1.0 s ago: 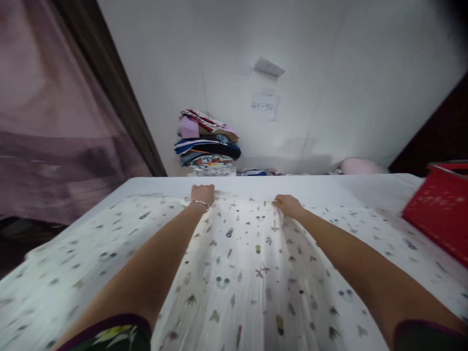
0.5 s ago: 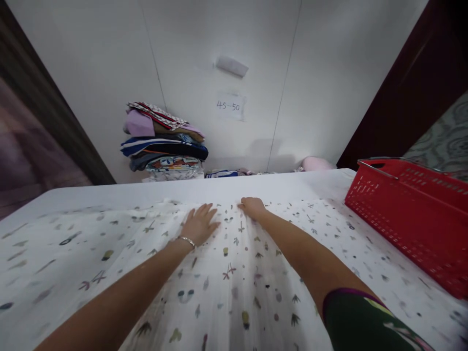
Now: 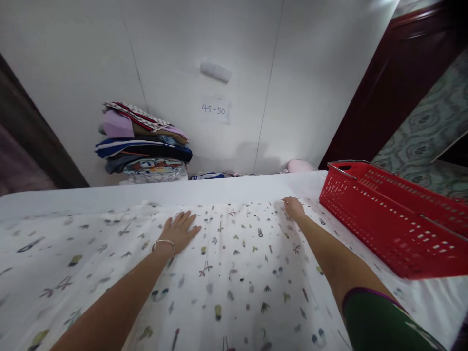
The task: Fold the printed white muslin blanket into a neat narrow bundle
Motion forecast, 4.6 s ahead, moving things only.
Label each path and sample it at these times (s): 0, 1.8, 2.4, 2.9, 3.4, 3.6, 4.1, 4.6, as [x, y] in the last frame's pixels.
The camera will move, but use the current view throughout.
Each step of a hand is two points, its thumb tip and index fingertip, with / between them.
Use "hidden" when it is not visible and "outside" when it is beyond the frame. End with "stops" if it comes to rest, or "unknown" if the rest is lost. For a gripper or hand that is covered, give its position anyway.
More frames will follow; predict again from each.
printed white muslin blanket: [201, 273] [208, 270] [211, 270] [209, 272] [209, 271] [208, 270] [209, 256] [209, 256]
right hand: [286, 202]/[282, 201] [316, 207]/[319, 208] [297, 202]/[293, 200] [261, 203]/[259, 204] [255, 206]/[251, 202] [239, 219]/[238, 208] [232, 240]/[229, 224] [221, 277]/[213, 252]

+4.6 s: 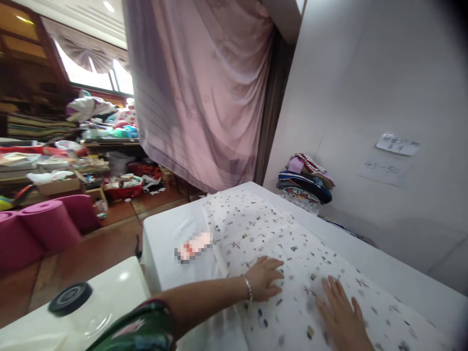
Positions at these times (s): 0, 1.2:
left hand: [281, 293]/[285, 278] [243, 294]/[246, 276]
right hand: [317, 305]/[320, 279] outside

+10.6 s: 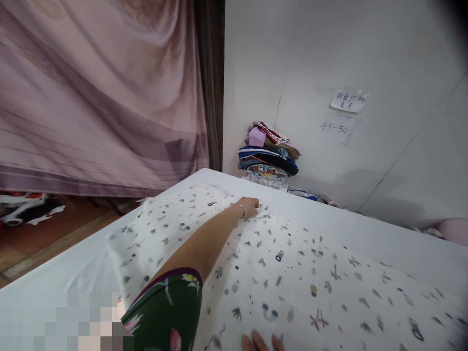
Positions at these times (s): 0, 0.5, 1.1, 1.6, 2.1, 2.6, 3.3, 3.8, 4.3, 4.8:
printed white muslin blanket: [274, 273] [275, 272] [257, 279] [234, 288] [233, 300] outside outside outside outside outside
left hand: [256, 213]/[257, 209] [255, 203]/[259, 200] [252, 206]/[264, 198] [230, 213]/[239, 209] [205, 196]/[208, 195] [227, 300]/[232, 276] outside outside outside outside

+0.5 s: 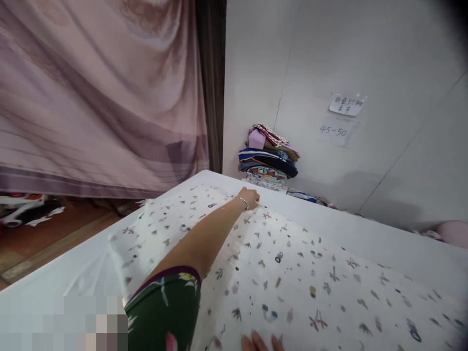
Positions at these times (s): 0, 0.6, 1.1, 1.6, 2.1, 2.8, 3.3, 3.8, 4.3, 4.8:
printed white muslin blanket: [274, 273] [257, 280] [234, 289] [233, 301] outside outside outside outside outside outside
left hand: [255, 205]/[258, 202] [252, 207]/[263, 200] [230, 215]/[239, 210] [206, 198]/[209, 197] [228, 299]/[233, 276] outside outside outside outside outside

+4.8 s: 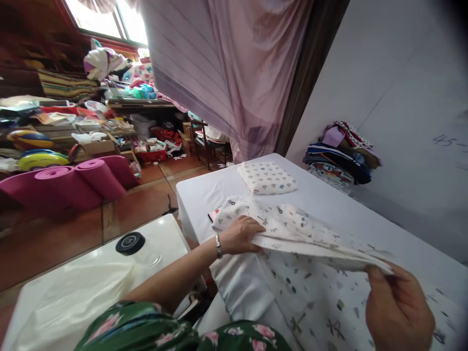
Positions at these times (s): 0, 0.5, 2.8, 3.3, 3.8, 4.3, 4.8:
printed white muslin blanket: [340, 283] [336, 290] [351, 294] [373, 314] [401, 326] outside outside
left hand: [263, 251]/[268, 234] [236, 247]/[241, 236] unknown
right hand: [371, 270]/[374, 258] [374, 269]/[377, 261] [444, 202]/[447, 206] outside outside outside unknown

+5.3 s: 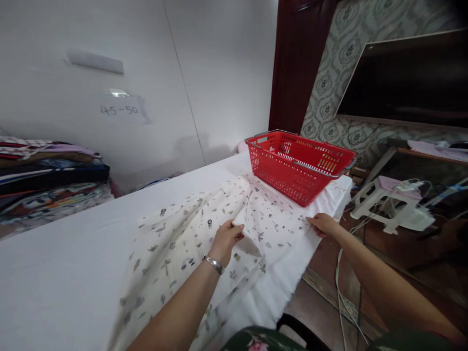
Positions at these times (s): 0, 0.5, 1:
printed white muslin blanket: [205, 244] [208, 248] [196, 255]
left hand: [246, 225]/[243, 223] [244, 224]/[243, 223] [243, 210]/[247, 207]
right hand: [305, 219]/[312, 224] [300, 213]/[303, 211] [257, 215]/[257, 201]

